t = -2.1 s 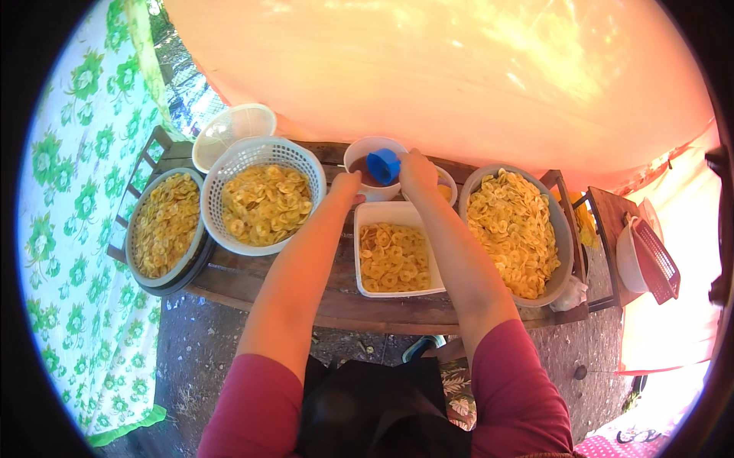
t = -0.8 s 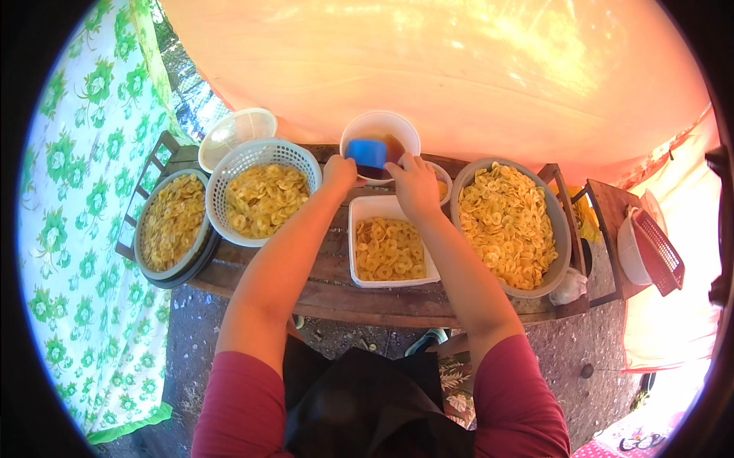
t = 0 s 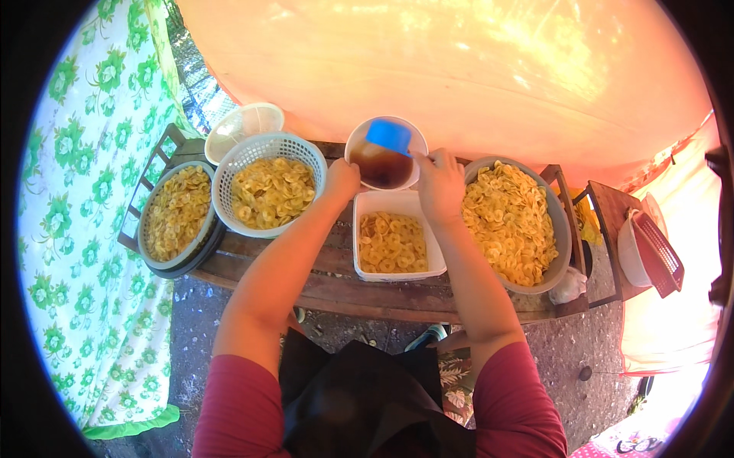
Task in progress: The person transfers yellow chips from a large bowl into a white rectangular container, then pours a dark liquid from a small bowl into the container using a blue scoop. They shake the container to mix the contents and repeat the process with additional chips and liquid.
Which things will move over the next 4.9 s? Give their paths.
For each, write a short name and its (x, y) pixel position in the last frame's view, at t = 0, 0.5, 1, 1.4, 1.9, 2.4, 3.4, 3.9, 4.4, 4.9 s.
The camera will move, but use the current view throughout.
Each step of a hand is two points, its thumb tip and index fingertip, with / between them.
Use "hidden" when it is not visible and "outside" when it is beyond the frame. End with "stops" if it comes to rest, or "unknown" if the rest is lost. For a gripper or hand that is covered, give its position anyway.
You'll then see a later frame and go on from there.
blue plastic scoop: (390, 136) (393, 161) (394, 156) (417, 167) (416, 227) (415, 219) (383, 160) (372, 168) stops
small round white bowl of dark liquid: (387, 153) (387, 146) (381, 145) (378, 147) (380, 142) (382, 143) (377, 162) stops
white rectangular container of chips: (397, 236) (397, 236) (397, 236) (397, 236) (397, 236) (397, 236) (397, 236) (396, 236) (392, 259) (391, 273)
left hand: (353, 169)/(354, 168) (367, 184)/(351, 171) (361, 165)/(352, 166) (362, 162)/(355, 171) (351, 156)/(351, 155) (352, 156)/(354, 154) (354, 176)/(354, 178) (363, 232)/(360, 222) (351, 252)/(352, 236) (351, 264)/(348, 243)
right hand: (422, 171)/(415, 156) (425, 176)/(421, 166) (431, 169)/(426, 163) (461, 189)/(456, 182) (448, 247)/(448, 239) (445, 251)/(443, 243) (399, 165)/(402, 158) (433, 246)/(440, 223) (446, 262)/(456, 234) (445, 273)/(452, 248)

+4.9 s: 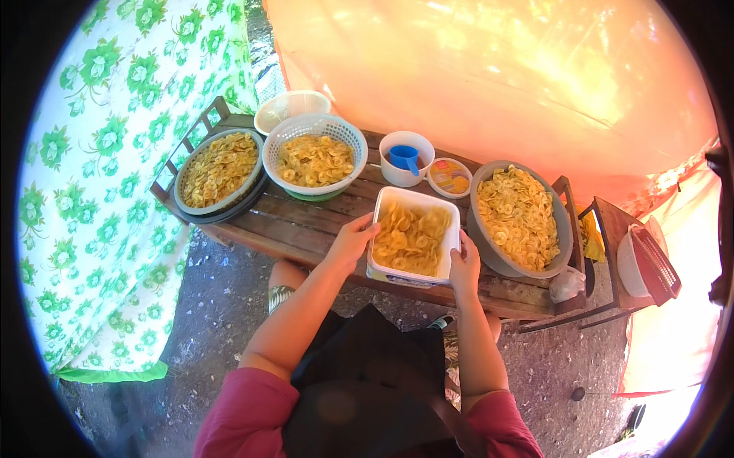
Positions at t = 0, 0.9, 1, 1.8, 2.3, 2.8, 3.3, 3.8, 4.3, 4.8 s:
white rectangular container of chips: (413, 237) (427, 223) (420, 227) (422, 229) (413, 233) (410, 229) (413, 225) (414, 222) stops

